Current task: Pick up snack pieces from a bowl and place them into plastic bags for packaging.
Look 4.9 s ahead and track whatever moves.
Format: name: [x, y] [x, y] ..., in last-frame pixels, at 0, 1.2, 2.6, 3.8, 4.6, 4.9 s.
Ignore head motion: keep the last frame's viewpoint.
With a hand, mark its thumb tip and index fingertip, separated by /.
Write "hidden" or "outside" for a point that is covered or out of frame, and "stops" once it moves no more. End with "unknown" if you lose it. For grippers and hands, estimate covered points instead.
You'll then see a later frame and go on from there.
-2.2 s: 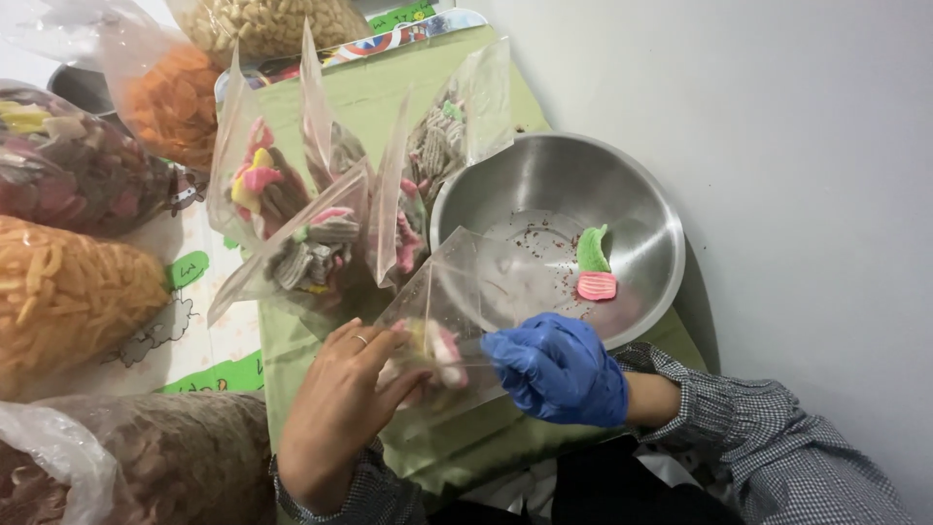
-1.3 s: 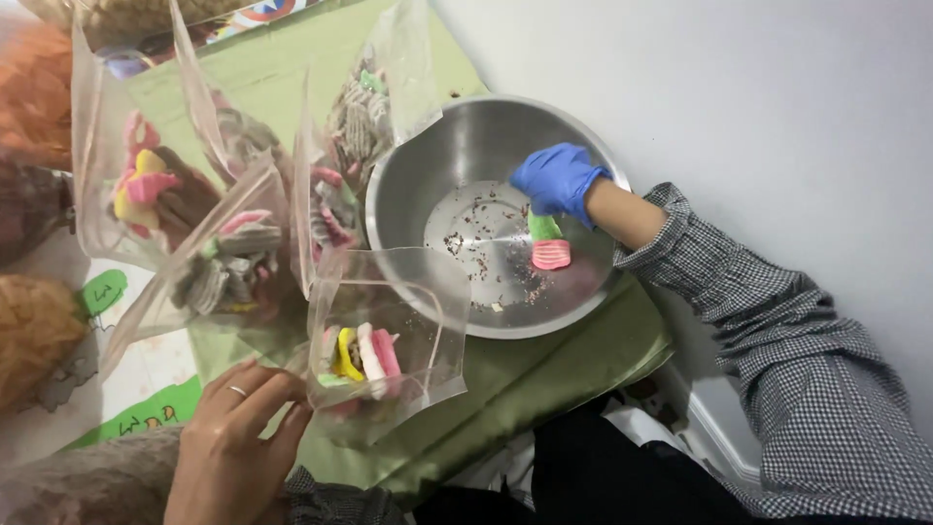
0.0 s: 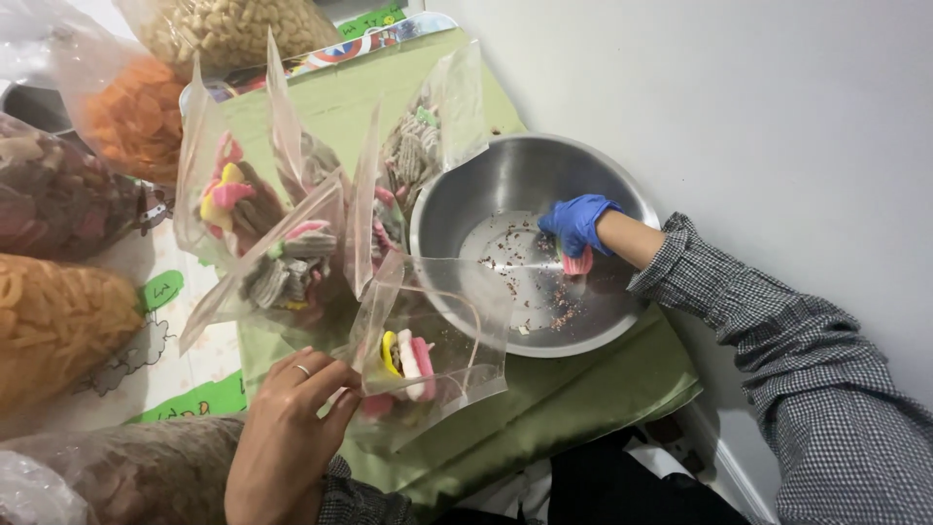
green ridged snack piece: hidden hidden [538, 243] [475, 285] [437, 315] [410, 320]
pink ridged snack piece: [579, 262] [579, 262] [556, 264] [494, 320] hidden hidden
clear pouch of pink, yellow and green snacks: [420, 357] [420, 357] [422, 355] [420, 360] [421, 355] [436, 323]
left hand: [357, 389]/[351, 392] [358, 387]/[350, 392] [365, 385]/[357, 387] [366, 386]/[361, 392] [405, 382]/[381, 378] [434, 376]/[420, 379]
right hand: [575, 255]/[540, 227] [574, 253]/[553, 237] [556, 254]/[525, 242] [463, 316]/[469, 246] [480, 381]/[485, 287] [499, 312]/[499, 283]

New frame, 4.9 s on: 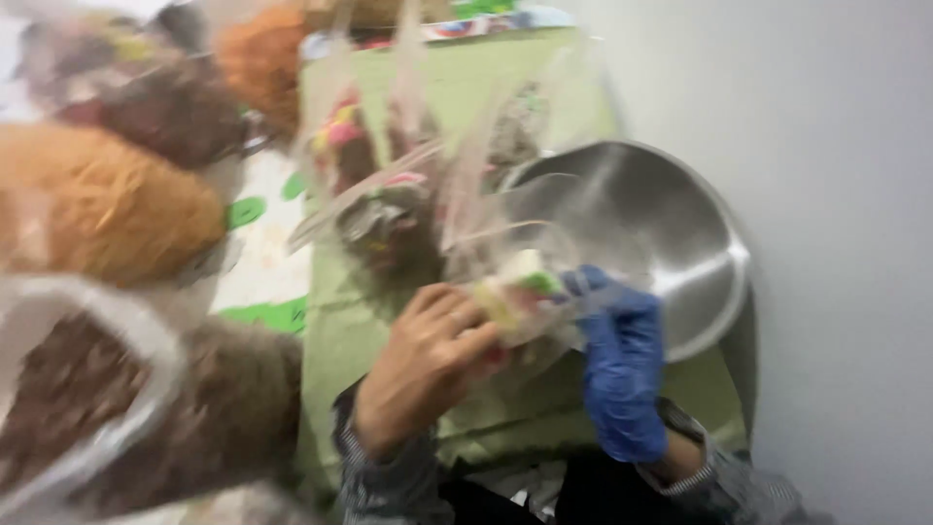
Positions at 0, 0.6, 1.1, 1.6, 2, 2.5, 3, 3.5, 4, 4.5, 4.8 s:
green ridged snack piece: [531, 273] [502, 344] [505, 325] [487, 327] [518, 366] hidden hidden hidden hidden hidden hidden
clear pouch of pink, yellow and green snacks: [518, 296] [507, 335] [498, 334] [495, 347] [507, 380] [494, 382] [493, 386] [495, 389] [487, 394] [478, 401] [479, 400]
left hand: [506, 343]/[494, 342] [485, 417]/[430, 291] [472, 316]/[467, 322] [449, 310]/[451, 300] [487, 351]/[505, 332] [546, 348]/[554, 340] [544, 359]/[542, 350] [561, 368]/[554, 365] [534, 379]/[530, 373] [523, 379]/[531, 385] [523, 401]/[524, 395]
right hand: [578, 303]/[584, 276] [535, 386]/[558, 282] [540, 311]/[541, 297] [582, 322]/[571, 290] [621, 381]/[654, 298] [549, 371]/[540, 351] [560, 365]/[558, 344] [564, 366]/[560, 360] [560, 377]/[555, 363] [553, 390]/[540, 365] [551, 385]/[547, 378]

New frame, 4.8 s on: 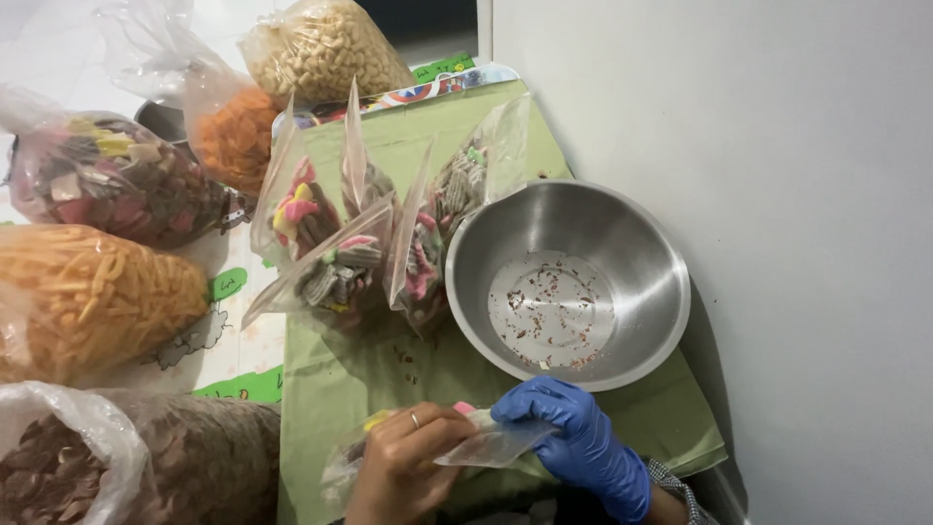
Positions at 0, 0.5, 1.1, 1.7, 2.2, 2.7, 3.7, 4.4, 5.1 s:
green ridged snack piece: hidden hidden [476, 419] [466, 442] [455, 441] [456, 445] [465, 446] stops
clear pouch of pink, yellow and green snacks: [434, 445] [438, 446] [441, 441] [449, 466] [440, 464] stops
left hand: [474, 440]/[473, 434] [485, 435]/[488, 431] [467, 474]/[469, 442] [458, 469]/[456, 472] [446, 463]/[440, 470] [446, 471]/[442, 475] [462, 468]/[454, 476] [464, 457]/[461, 476] [469, 466]/[462, 477]
right hand: [507, 420]/[499, 415] [520, 436]/[501, 421] [504, 424]/[498, 416] [515, 422]/[510, 415] [528, 418]/[516, 409] [519, 417]/[516, 416] [519, 427]/[512, 428] [514, 427]/[506, 429] [506, 433]/[503, 437]

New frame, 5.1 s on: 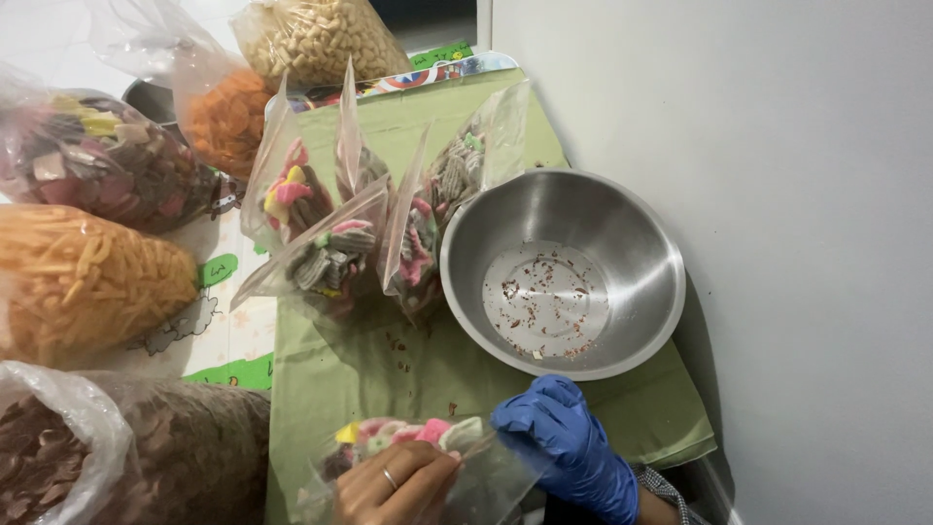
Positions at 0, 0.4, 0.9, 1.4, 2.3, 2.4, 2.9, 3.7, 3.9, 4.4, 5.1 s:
clear pouch of pink, yellow and green snacks: [434, 458] [437, 460] [481, 455] [656, 103] [575, 87] [576, 84] [551, 105] [552, 151] stops
left hand: [462, 454]/[454, 465] [462, 456]/[461, 466] [409, 493]/[396, 439] [412, 435]/[413, 433] [416, 431]/[415, 424] [416, 431]/[417, 424] [424, 434]/[426, 426] [451, 410]/[452, 401] [444, 391]/[447, 385] [419, 278]/[367, 256] [440, 283]/[363, 247]
right hand: [500, 422]/[496, 426] [499, 430]/[492, 431] [564, 409]/[552, 387] [858, 75]/[834, 56] outside outside [603, 61]/[594, 24] [537, 164]/[536, 115] [570, 235]/[559, 188] [562, 397]/[545, 347] [532, 213]/[548, 208]

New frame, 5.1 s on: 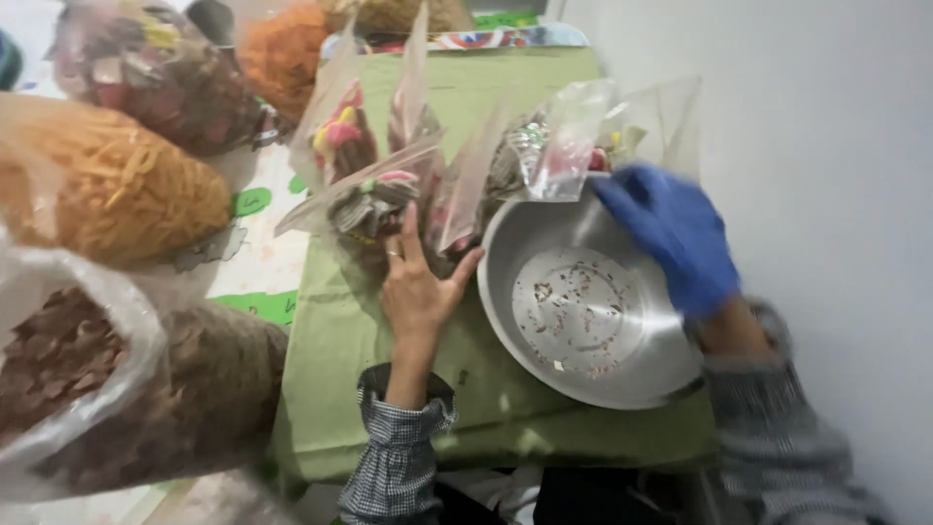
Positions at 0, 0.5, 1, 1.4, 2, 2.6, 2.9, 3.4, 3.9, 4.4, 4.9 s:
clear pouch of brown, pink and yellow snacks: [343, 141] [343, 141] [343, 141] [343, 141] [343, 141] [343, 141] [343, 141] [334, 91] [370, 106] [365, 122] [365, 122]
clear pouch of brown and pink snacks: [413, 117] [413, 117] [413, 117] [413, 117] [434, 118] [520, 63] [461, 61] stops
clear pouch of grey striped snacks: [372, 211] [372, 211] [372, 211] [372, 211] [367, 202] [445, 98] [433, 115] stops
clear pouch of pink and grey snacks: [461, 204] [487, 137] [502, 105] [492, 129] [487, 154] [487, 154] [487, 154] [514, 126] [528, 109] [503, 124] [503, 124]
clear pouch of grey and green snacks: [532, 146] [544, 78] [584, 80] [584, 80] [584, 80] [584, 80] [584, 80] [584, 80] hidden hidden hidden
left hand: [481, 254]/[410, 204] [498, 191]/[468, 135] [538, 163]/[530, 115] [335, 208]/[274, 177] [315, 208]/[329, 217] [431, 124]/[411, 99] [327, 139]/[217, 130] [311, 95]/[307, 82] [360, 119]/[338, 96] [482, 307]/[469, 282] [232, 459]/[204, 448]
right hand: [588, 199]/[604, 197] [562, 77]/[557, 75] [582, 119]/[573, 134] [497, 112]/[495, 122] [489, 55]/[490, 63] [530, 82]/[551, 95] [567, 143]/[592, 154] [512, 97]/[516, 120] [583, 60]/[576, 73] [635, 94]/[632, 85] [438, 422]/[419, 411]

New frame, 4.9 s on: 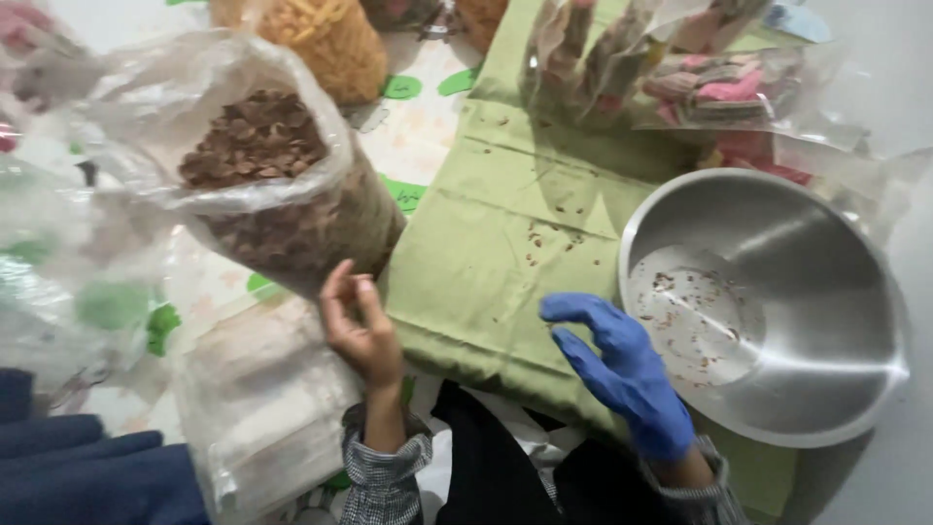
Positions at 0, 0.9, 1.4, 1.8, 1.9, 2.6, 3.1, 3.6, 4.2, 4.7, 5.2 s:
stainless steel bowl: [761, 306] [761, 306] [761, 306] [761, 306] [761, 306] [761, 306] [761, 306] [761, 306] [765, 307] [608, 268] [609, 271]
large open bag of brown chocolate shells: [270, 168] [278, 181] [324, 193] [323, 172] [325, 173] [320, 177] [327, 175] [331, 181] stops
single brown chocolate shell: hidden hidden hidden [433, 283] [433, 283] [433, 283] hidden hidden [750, 319] [642, 260] [641, 263]
left hand: [361, 280]/[343, 260] [302, 258]/[280, 241] [280, 266]/[281, 278] [262, 224]/[252, 233] [269, 231]/[264, 243] [340, 266]/[324, 263] [345, 263]/[339, 275] [353, 277]/[332, 266] [355, 275]/[335, 266] [355, 280]/[339, 272] [355, 273]/[340, 275]
right hand: [557, 329]/[543, 311] [359, 175]/[359, 172] [392, 236]/[400, 227] [389, 227]/[379, 222] [405, 211]/[389, 204] [429, 254]/[420, 241] [428, 300]/[423, 274] [577, 321]/[574, 293] [638, 344]/[637, 311] [546, 372]/[522, 333] [545, 369]/[517, 330]

